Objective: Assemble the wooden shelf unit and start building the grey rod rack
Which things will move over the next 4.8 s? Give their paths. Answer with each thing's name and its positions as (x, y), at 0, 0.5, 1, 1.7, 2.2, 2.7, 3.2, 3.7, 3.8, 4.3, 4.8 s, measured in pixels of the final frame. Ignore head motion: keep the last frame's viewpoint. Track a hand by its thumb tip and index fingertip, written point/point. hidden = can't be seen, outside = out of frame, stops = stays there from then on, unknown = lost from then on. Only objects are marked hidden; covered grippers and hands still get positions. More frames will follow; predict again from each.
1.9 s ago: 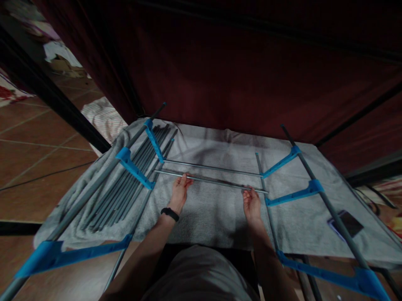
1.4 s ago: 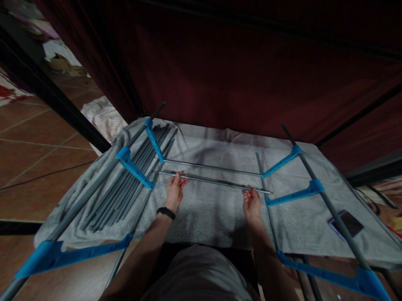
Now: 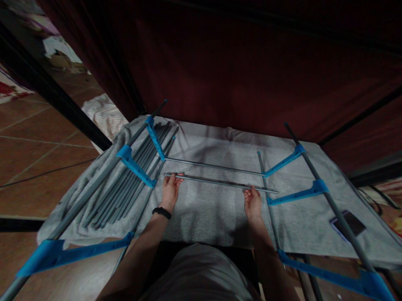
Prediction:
left hand: (175, 173)/(175, 175) (171, 174)/(167, 171) (173, 174)/(171, 172) (173, 175)/(172, 173) (173, 174)/(172, 173) (175, 173)/(175, 173) (177, 173)/(174, 178) (178, 173)/(176, 177) (177, 173)/(176, 177) (178, 174)/(175, 179) (182, 175)/(178, 178)

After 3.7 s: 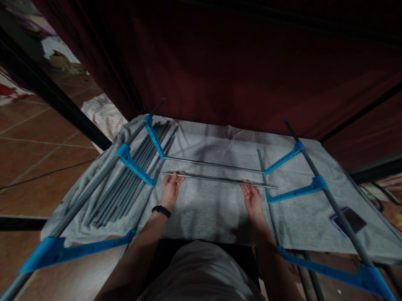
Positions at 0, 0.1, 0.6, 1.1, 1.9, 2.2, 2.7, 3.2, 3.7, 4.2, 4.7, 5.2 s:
grey metal rod: (220, 180) (219, 180) (218, 180) (217, 179) (213, 179) (213, 179) (212, 178) (210, 178) (208, 177) stops

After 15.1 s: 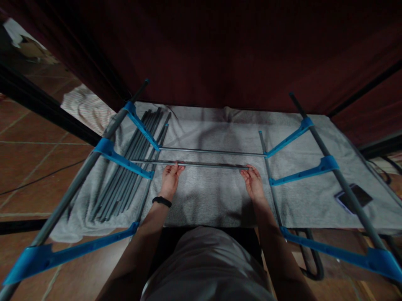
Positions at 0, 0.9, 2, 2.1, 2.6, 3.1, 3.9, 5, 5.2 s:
grey metal rod: (189, 164) (189, 164) (199, 165) (199, 165) (200, 165) (205, 165) stops

